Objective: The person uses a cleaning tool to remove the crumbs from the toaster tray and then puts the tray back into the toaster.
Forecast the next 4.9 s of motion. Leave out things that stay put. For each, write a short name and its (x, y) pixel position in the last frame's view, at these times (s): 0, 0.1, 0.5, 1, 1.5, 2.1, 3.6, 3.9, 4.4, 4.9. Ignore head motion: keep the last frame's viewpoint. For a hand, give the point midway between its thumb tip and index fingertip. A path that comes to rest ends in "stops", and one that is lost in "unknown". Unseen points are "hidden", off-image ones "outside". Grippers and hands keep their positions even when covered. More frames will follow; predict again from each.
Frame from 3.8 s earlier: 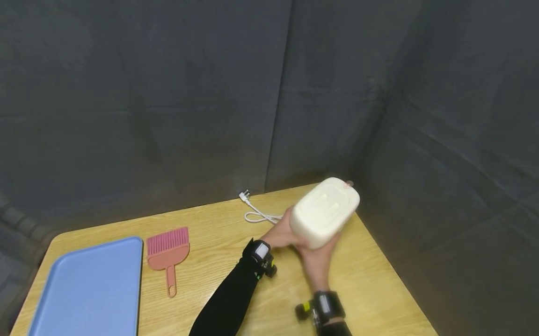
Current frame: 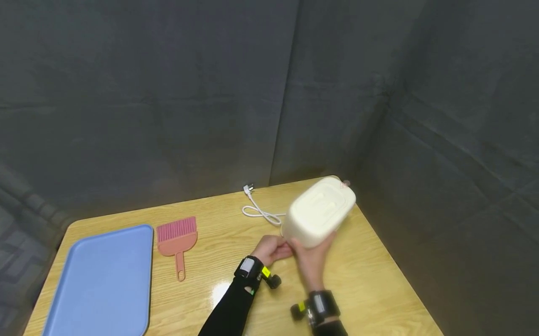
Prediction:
metal toaster crumb tray: hidden hidden hidden hidden hidden (287, 246) (282, 253) (281, 253) stops
left hand: (293, 243) (292, 243) (293, 244) (294, 247) (292, 247) (290, 249) (275, 257) (274, 258) (270, 260) (268, 263)

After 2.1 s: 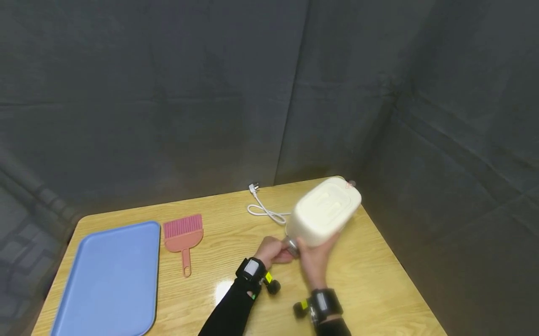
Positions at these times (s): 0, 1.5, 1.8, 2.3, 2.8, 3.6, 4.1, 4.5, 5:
metal toaster crumb tray: (291, 245) (286, 252) (285, 252) (284, 253) (282, 255) (280, 256) (277, 257) (275, 257) (266, 256)
left hand: (294, 248) (279, 256) (278, 257) (274, 259) (272, 261) (265, 265) (260, 267) (256, 269) (245, 271)

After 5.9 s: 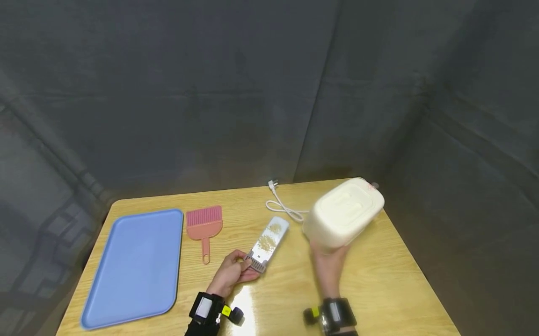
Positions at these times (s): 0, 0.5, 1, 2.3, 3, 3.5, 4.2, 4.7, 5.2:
left hand: (253, 263) (254, 261) (256, 260) (262, 266) (241, 266) (207, 263) (172, 274) (180, 277) (138, 278)
right hand: (331, 236) (308, 254) (273, 259) (271, 264) (274, 261) stops

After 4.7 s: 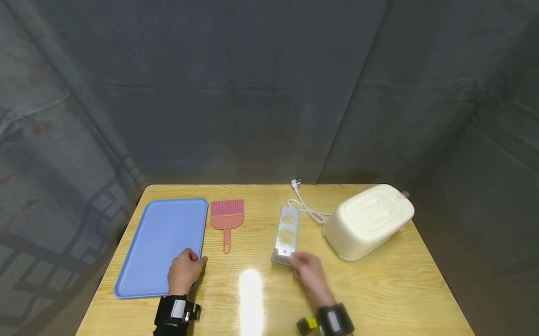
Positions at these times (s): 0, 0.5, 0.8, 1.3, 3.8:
left hand: (201, 263) (164, 259) (142, 265) (127, 264) unknown

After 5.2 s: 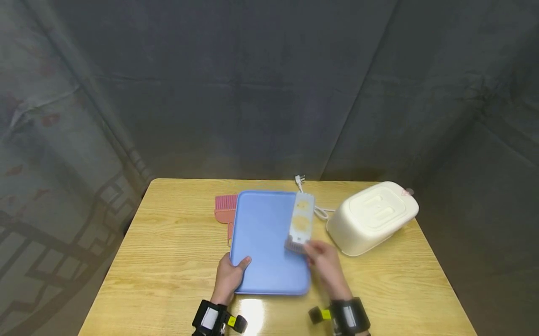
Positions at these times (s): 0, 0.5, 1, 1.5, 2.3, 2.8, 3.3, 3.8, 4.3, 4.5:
metal toaster crumb tray: (301, 222) (300, 223) (300, 224) (299, 225) (297, 224) (295, 225) (294, 228) stops
blue plastic tray: (270, 242) (278, 255) (279, 258) (280, 258) stops
left hand: (244, 258) (252, 272) (253, 274) (252, 275) (250, 282) (250, 282) (228, 242) (230, 231) stops

